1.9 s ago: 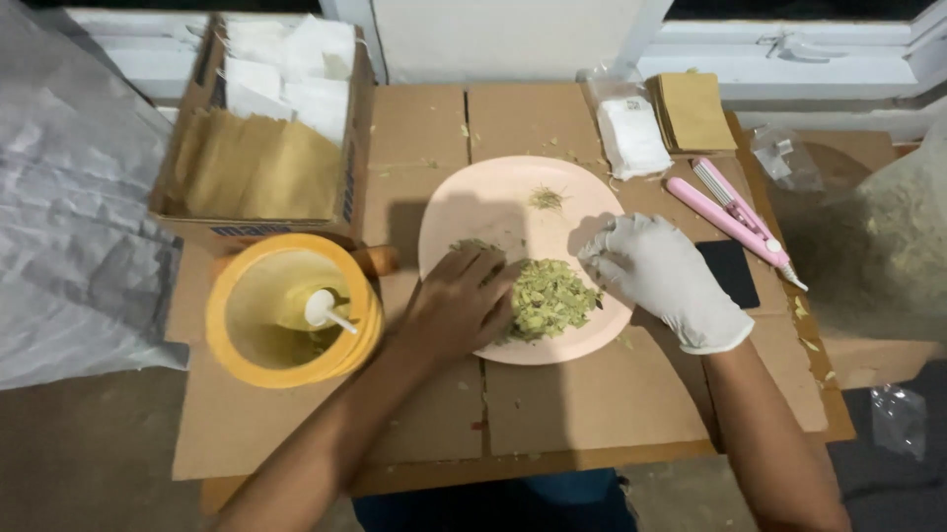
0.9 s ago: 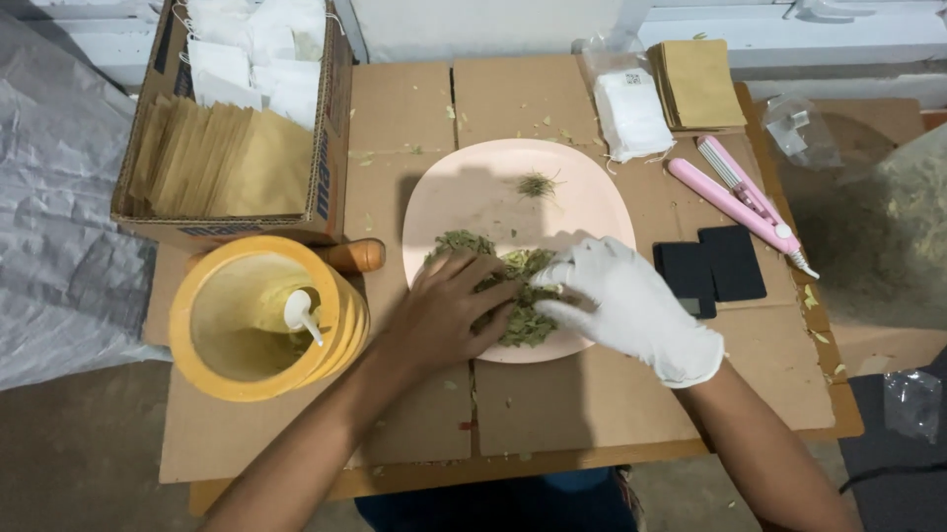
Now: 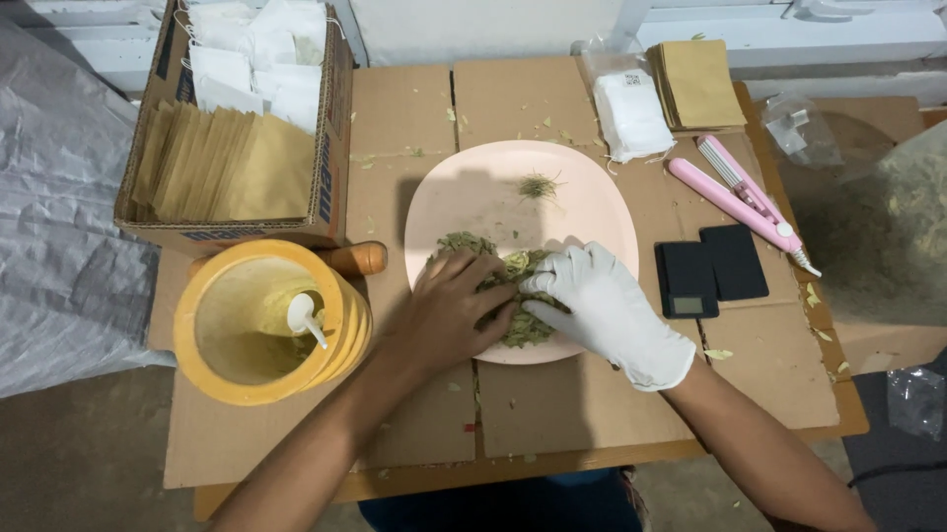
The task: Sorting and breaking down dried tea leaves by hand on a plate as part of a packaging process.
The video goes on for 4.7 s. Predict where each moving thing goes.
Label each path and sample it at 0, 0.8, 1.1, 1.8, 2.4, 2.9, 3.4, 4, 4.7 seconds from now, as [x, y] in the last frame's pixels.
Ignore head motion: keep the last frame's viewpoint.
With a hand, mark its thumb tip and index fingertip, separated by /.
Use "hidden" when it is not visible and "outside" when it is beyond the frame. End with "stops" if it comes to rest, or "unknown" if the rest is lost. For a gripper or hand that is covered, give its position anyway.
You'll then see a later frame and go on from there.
right hand: [525, 305]/[544, 289] [534, 291]/[541, 287] [534, 291]/[536, 286] [541, 288]/[548, 283] [523, 298]/[529, 278] [523, 290]/[528, 281] [536, 293]/[536, 286] [522, 290]/[523, 273] [518, 292]/[517, 272]

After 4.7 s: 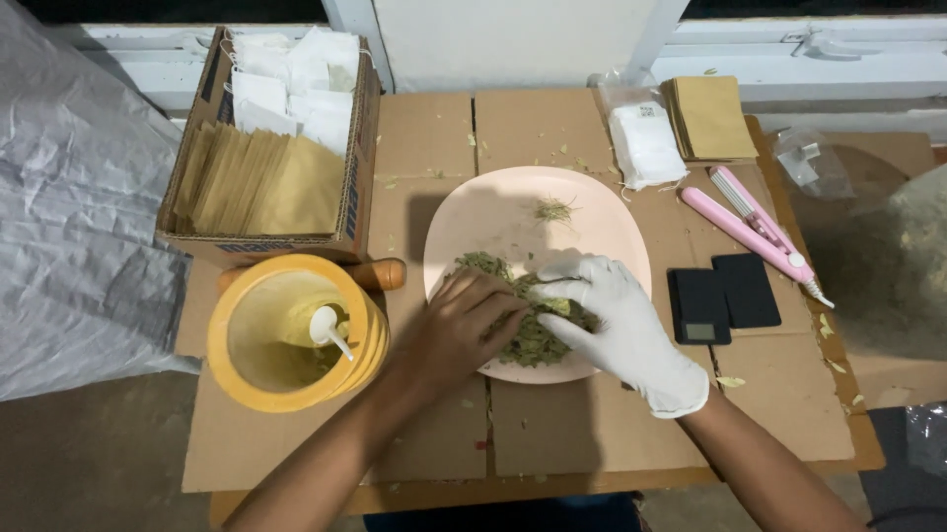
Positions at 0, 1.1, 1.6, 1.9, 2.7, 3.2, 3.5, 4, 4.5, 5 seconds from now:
left hand: [523, 312]/[520, 311] [531, 313]/[526, 322] [531, 311]/[530, 320] [527, 312]/[528, 315] [531, 313]/[529, 314] [527, 307]/[516, 314] [523, 304]/[510, 314] [518, 299]/[516, 302] [501, 291]/[507, 283] [465, 284]/[479, 277]
right hand: [536, 314]/[535, 294] [543, 308]/[540, 304] [549, 309]/[551, 307] [555, 294]/[558, 290] [546, 312]/[547, 304] [539, 304]/[539, 296] [531, 307]/[532, 289] [542, 281]/[544, 280] [563, 207]/[569, 206] [539, 250]/[537, 251]

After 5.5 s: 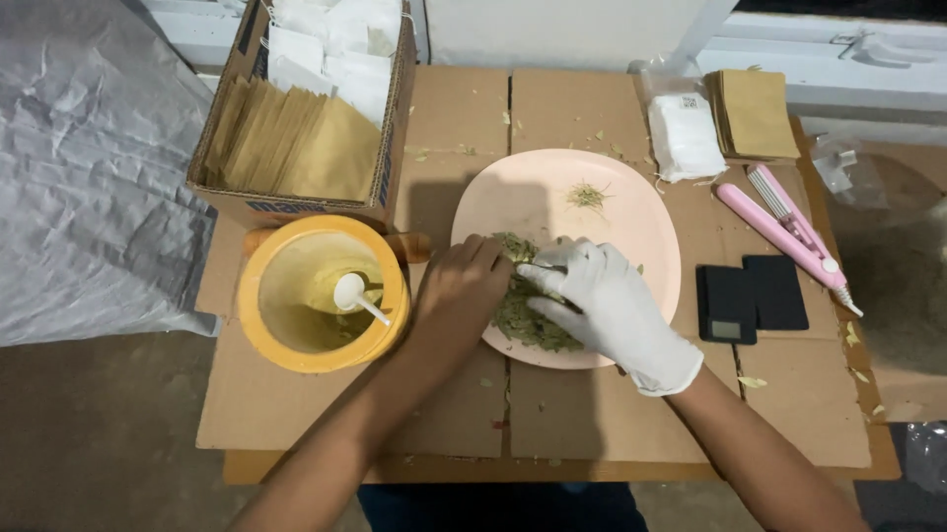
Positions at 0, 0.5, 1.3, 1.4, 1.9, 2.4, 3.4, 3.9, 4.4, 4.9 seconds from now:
pile of dried green tea leaves: [527, 301] [530, 302] [541, 300] [542, 303] [543, 301] [547, 302] [555, 303] [555, 303] [529, 304] [537, 299]
left hand: [494, 263]/[493, 273] [512, 273]/[507, 278] [521, 276]/[520, 280] [529, 277]/[524, 281] [519, 274]/[516, 273] [532, 281]/[533, 281] [531, 266]/[530, 258] [495, 260]/[503, 255] [469, 251]/[472, 267] [481, 250]/[483, 251]
right hand: [531, 301]/[534, 275] [541, 282]/[541, 273] [547, 280]/[550, 272] [540, 287]/[540, 267] [553, 279]/[559, 274] [554, 280]/[561, 275] [560, 249]/[564, 252] [604, 206]/[611, 194] [524, 253]/[518, 248] [555, 251]/[548, 249]

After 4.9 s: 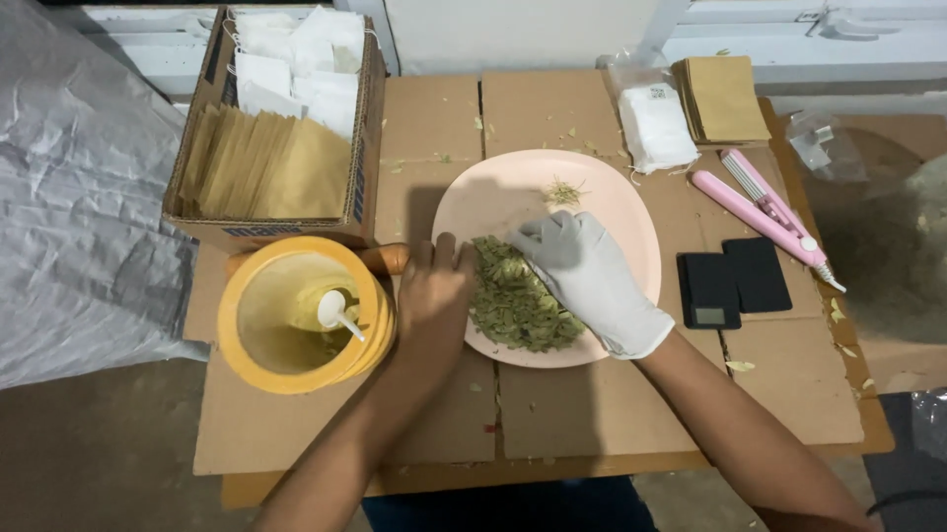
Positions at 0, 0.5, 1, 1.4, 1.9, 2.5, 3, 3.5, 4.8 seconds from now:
pile of dried green tea leaves: [518, 301] [517, 303] [518, 308] [513, 308] [517, 309] [533, 305] [543, 292] [549, 298] [535, 294]
left hand: [459, 258]/[461, 259] [461, 252]/[463, 275] [457, 251]/[462, 271] [472, 275]/[476, 289] [482, 281]/[483, 288] [491, 286]/[495, 295] [530, 329]/[549, 322] [530, 320]/[533, 322] [560, 356]/[559, 344]
right hand: [533, 252]/[526, 251] [517, 255]/[523, 254] [525, 265]/[528, 264] [513, 315]/[518, 298] [522, 284]/[514, 277] [553, 295]/[546, 273] [584, 288]/[578, 275] [586, 376]/[591, 358] [576, 345]/[578, 341]

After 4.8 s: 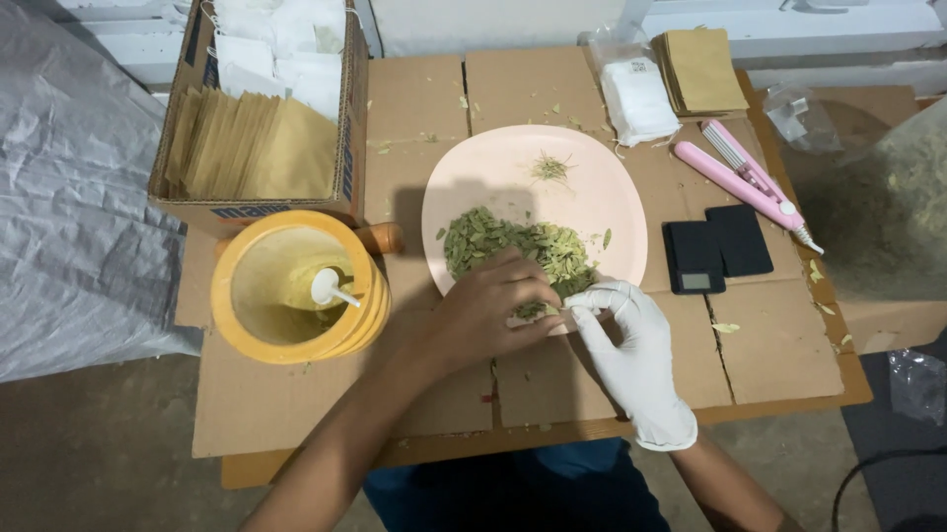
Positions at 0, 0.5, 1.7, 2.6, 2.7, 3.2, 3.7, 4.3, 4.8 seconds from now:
left hand: [555, 319]/[554, 308] [550, 299]/[544, 301] [492, 250]/[514, 235] [506, 258]/[522, 269] [505, 258]/[517, 269] [506, 260]/[527, 258] [516, 272]/[530, 279] [523, 275]/[517, 285] [520, 274]/[506, 283]
right hand: [571, 309]/[572, 304] [561, 301]/[562, 296] [583, 170]/[581, 155] [550, 274]/[549, 249] [554, 265]/[559, 251] [567, 249]/[578, 241] [585, 252]/[581, 241] [566, 270]/[572, 266] [553, 289]/[556, 285]

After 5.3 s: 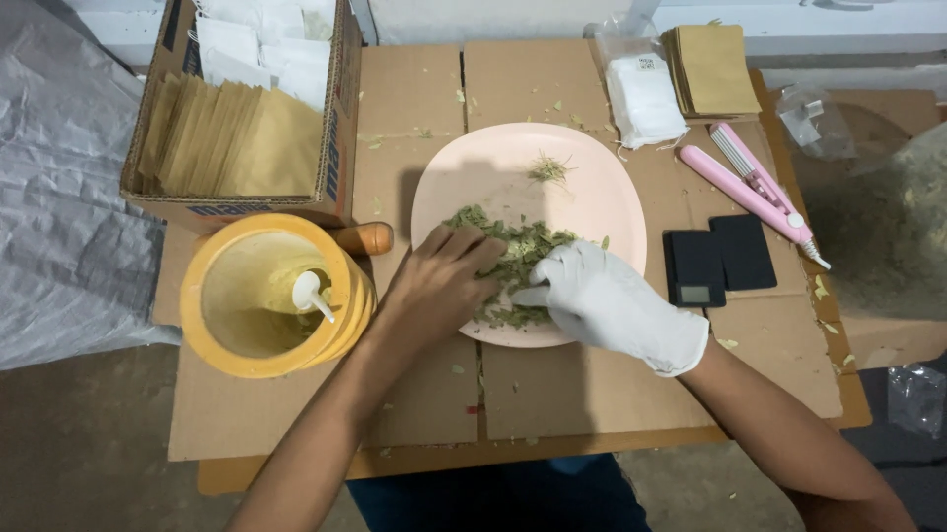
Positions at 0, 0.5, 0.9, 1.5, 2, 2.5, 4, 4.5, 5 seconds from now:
pile of dried green tea leaves: [516, 267] [514, 267] [516, 256] [506, 250] [500, 251] [510, 249] [527, 274] [541, 274] [546, 269]
left hand: [504, 278]/[483, 288] [501, 265]/[479, 284] [502, 284]/[488, 298] [498, 276]/[481, 297] [490, 268]/[487, 283] [514, 284]/[504, 282] [477, 242]/[485, 250] [522, 299]/[531, 269] [536, 290]/[529, 257]
right hand: [539, 298]/[540, 297] [553, 283]/[551, 288] [515, 306]/[520, 305] [516, 296]/[533, 300] [514, 297]/[527, 290] [525, 282]/[539, 275] [563, 168]/[564, 167] [585, 236]/[587, 233] [579, 243]/[588, 236]

